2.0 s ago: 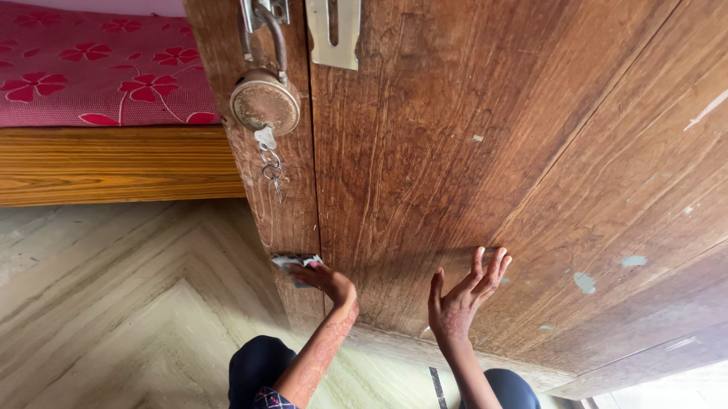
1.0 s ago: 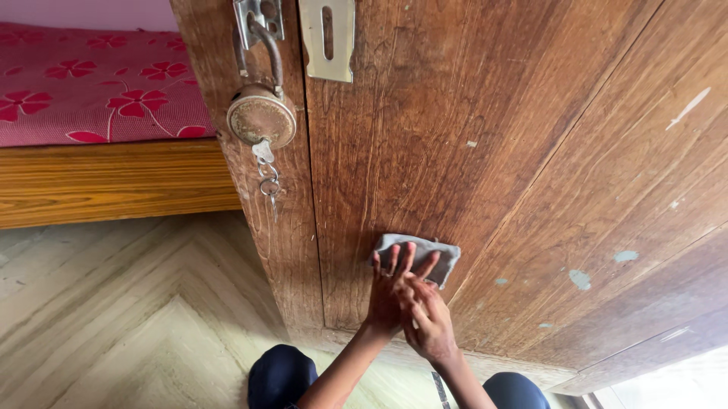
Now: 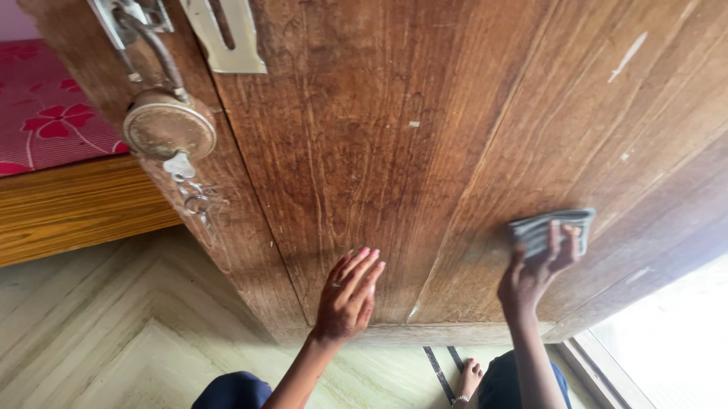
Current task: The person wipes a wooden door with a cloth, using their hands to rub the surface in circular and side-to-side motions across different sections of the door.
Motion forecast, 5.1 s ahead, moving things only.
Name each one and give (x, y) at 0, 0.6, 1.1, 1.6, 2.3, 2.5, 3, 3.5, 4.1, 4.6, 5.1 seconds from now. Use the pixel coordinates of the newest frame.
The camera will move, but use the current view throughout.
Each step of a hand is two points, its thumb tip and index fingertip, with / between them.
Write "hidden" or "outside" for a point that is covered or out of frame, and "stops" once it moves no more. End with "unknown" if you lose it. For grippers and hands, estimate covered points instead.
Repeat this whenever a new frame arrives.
grey folded cloth: (553, 233) (589, 265) (464, 248) (403, 244) (586, 246) (581, 252) (471, 233) (374, 246) (303, 230) (222, 241) (312, 232)
left hand: (374, 281)/(381, 261) (369, 293)/(377, 266) (400, 293)/(402, 257) (357, 245)/(329, 217) (360, 247)/(335, 216) (362, 263)/(343, 235) (392, 294)/(400, 272) (391, 298)/(395, 255) (329, 260)/(315, 223) (259, 254)/(215, 235) (341, 256)/(323, 224)
right hand: (512, 243)/(543, 221) (600, 260)/(615, 255) (424, 261)/(458, 239) (372, 268)/(388, 239) (562, 252)/(595, 239) (556, 254)/(590, 244) (436, 249)/(467, 227) (368, 291)/(367, 256) (404, 259)/(425, 236) (396, 263)/(421, 237) (397, 264)/(422, 237)

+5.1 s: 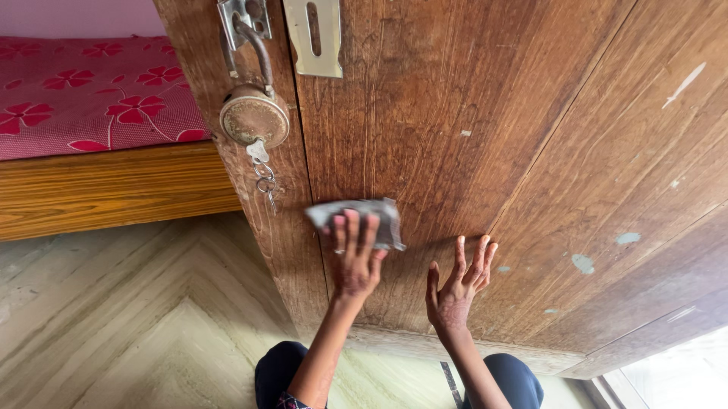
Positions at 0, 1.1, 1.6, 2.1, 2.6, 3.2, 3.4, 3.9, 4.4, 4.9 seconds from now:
grey folded cloth: (357, 224) (292, 224) (330, 255) (333, 238) (326, 214) (330, 236) (331, 243) (336, 266) (324, 231) (312, 219)
left hand: (381, 250)/(368, 218) (331, 236)/(294, 217) (362, 262)/(320, 253) (372, 254)/(328, 232) (369, 239)/(328, 207) (378, 254)/(333, 229) (379, 260)/(334, 237) (377, 289)/(339, 261) (380, 246)/(332, 220) (371, 238)/(316, 211)

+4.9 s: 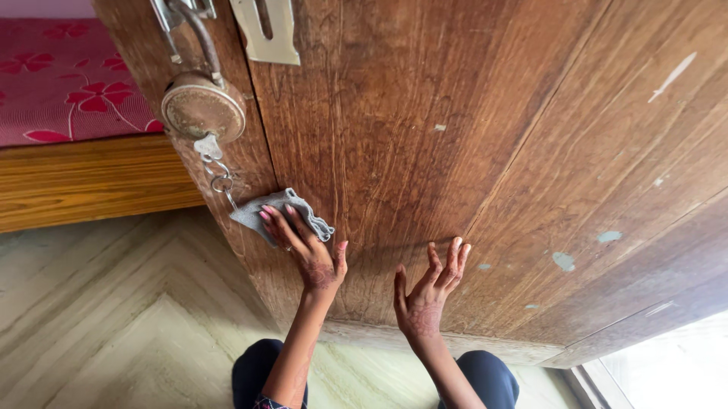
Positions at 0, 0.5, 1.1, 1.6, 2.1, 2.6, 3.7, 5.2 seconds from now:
grey folded cloth: (281, 218) (300, 254) (395, 251) (456, 234) (623, 308) (541, 252) (656, 321) (593, 92)
left hand: (345, 238)/(286, 209) (352, 274)/(307, 244) (422, 280)/(405, 245) (414, 284)/(427, 272) (388, 295)/(402, 284) (394, 295)/(398, 279) (409, 278)/(397, 241) (391, 289)/(366, 250)
right hand: (400, 265)/(432, 243) (396, 276)/(417, 254) (366, 287)/(366, 260) (439, 259)/(465, 226) (631, 306)/(627, 295) (500, 268)/(546, 245) (665, 318)/(690, 319) (508, 149)/(559, 94)

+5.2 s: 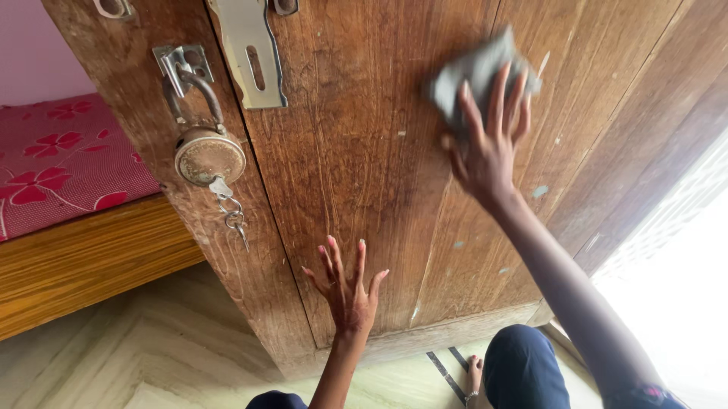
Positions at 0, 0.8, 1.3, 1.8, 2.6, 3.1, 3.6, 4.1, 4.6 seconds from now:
grey folded cloth: (483, 82) (346, 242) (247, 241) (321, 241) (260, 264) (288, 285) (297, 285) (333, 249) (381, 243)
left hand: (388, 271)/(360, 242) (374, 271)/(356, 239) (279, 244)/(230, 234) (353, 244)/(316, 235) (293, 253)/(246, 259) (308, 275)/(272, 289) (318, 273)/(285, 288) (365, 249)/(328, 243) (405, 261)/(391, 233)
right hand: (443, 133)/(464, 87) (360, 280)/(338, 254) (404, 245)/(413, 218) (402, 244)/(410, 217) (405, 252)/(408, 224) (404, 251)/(409, 222) (403, 249)/(409, 220) (394, 267)/(408, 245) (387, 277)/(401, 250)

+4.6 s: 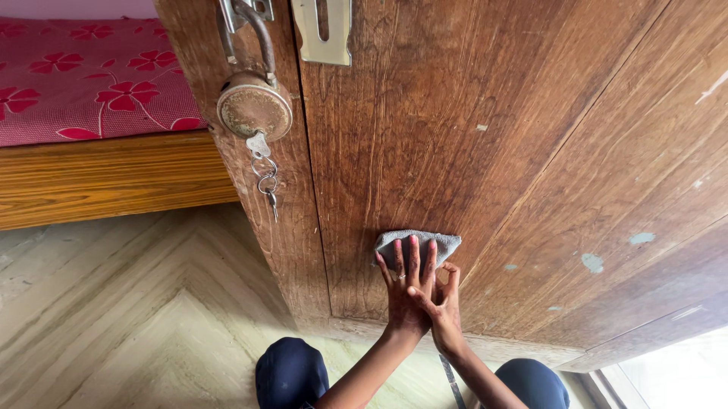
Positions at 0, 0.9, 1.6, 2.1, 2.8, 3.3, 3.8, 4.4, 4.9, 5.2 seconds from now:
grey folded cloth: (416, 249) (417, 251) (415, 249) (414, 250) (414, 250) (413, 250) (249, 232) (422, 265) (285, 232) (309, 253)
left hand: (438, 277)/(431, 242) (442, 274)/(431, 242) (444, 273)/(431, 242) (446, 274)/(429, 242) (446, 274)/(430, 242) (443, 276)/(428, 241) (272, 230)/(232, 227) (444, 294)/(440, 262) (315, 235)/(272, 226) (333, 253)/(295, 249)
right hand: (411, 291)/(437, 264) (409, 290)/(437, 260) (405, 284)/(453, 253) (409, 291)/(440, 264) (414, 289)/(455, 254) (439, 275)/(444, 263) (441, 276)/(471, 252) (453, 267)/(493, 237) (464, 274)/(488, 239) (464, 276)/(485, 241)

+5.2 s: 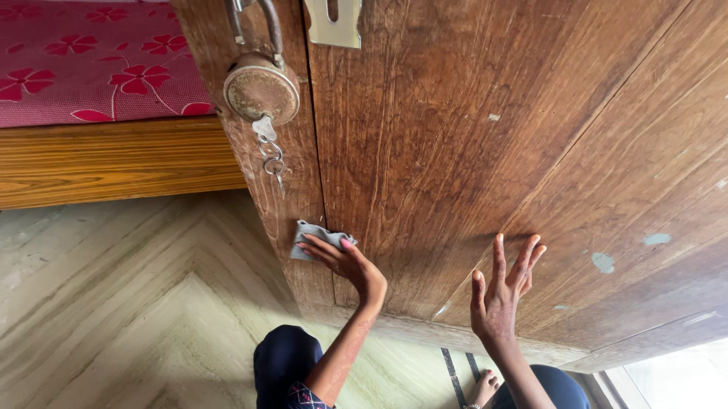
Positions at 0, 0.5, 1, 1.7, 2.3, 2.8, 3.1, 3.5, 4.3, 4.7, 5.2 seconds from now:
grey folded cloth: (321, 242) (417, 246) (444, 242) (694, 298) (614, 305) (477, 254) (466, 256) (469, 252) (363, 212) (315, 214) (330, 252)
left hand: (345, 243)/(307, 238) (447, 267)/(432, 239) (440, 285)/(440, 273) (405, 274)/(403, 239) (396, 273)/(391, 237) (488, 309)/(486, 282) (495, 287)/(496, 264) (495, 292)/(502, 256) (391, 233)/(375, 200) (347, 221)/(300, 201) (357, 254)/(315, 243)
right hand: (476, 272)/(499, 237) (412, 300)/(415, 272) (436, 278)/(438, 243) (681, 293)/(711, 301) (612, 294)/(619, 301) (420, 262)/(462, 263) (411, 255)/(447, 259) (402, 263)/(451, 256) (410, 288)/(429, 248) (412, 282)/(437, 245) (414, 285)/(441, 246)

